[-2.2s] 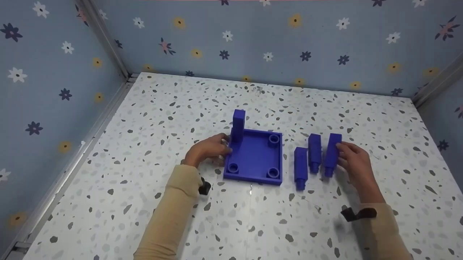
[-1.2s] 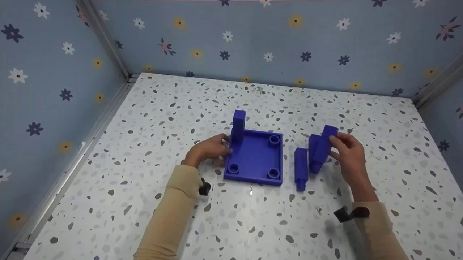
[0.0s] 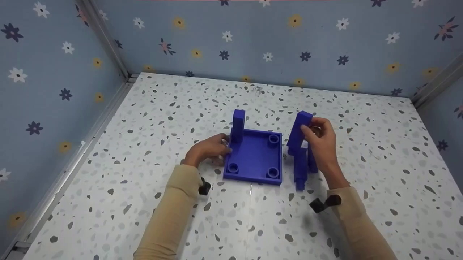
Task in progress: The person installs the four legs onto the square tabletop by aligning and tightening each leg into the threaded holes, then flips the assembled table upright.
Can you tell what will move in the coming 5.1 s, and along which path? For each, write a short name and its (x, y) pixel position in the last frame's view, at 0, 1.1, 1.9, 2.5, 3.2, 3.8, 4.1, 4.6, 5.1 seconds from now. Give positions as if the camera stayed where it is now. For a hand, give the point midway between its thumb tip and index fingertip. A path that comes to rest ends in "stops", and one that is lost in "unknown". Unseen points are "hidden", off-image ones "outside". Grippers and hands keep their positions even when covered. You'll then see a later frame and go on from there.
blue square table leg with threaded tip: (299, 133) (281, 124) (279, 126) stops
right hand: (301, 120) (283, 113) (280, 117) (280, 120) (278, 122) (281, 110) (279, 111) (278, 114) (278, 116)

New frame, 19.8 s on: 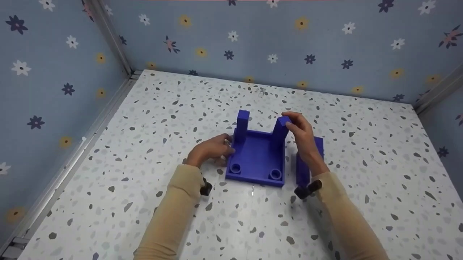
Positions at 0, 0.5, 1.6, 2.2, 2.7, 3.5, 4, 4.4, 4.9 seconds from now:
right hand: (279, 115) (279, 116) (280, 117) (279, 117) (280, 117) (287, 118) (298, 120) (306, 122) (316, 124)

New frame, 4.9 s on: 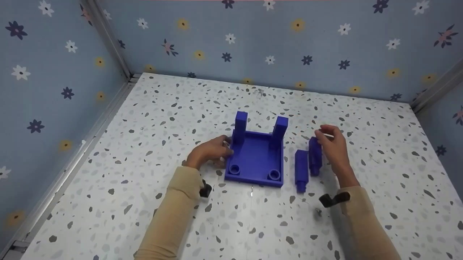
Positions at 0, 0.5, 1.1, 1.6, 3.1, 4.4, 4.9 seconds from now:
blue square table leg with threaded tip: (315, 156) (315, 156) (315, 156) (316, 156) (320, 155) (315, 141) (308, 137)
right hand: (313, 125) (319, 129) (314, 136) (312, 140) (318, 139) (314, 124) (310, 119)

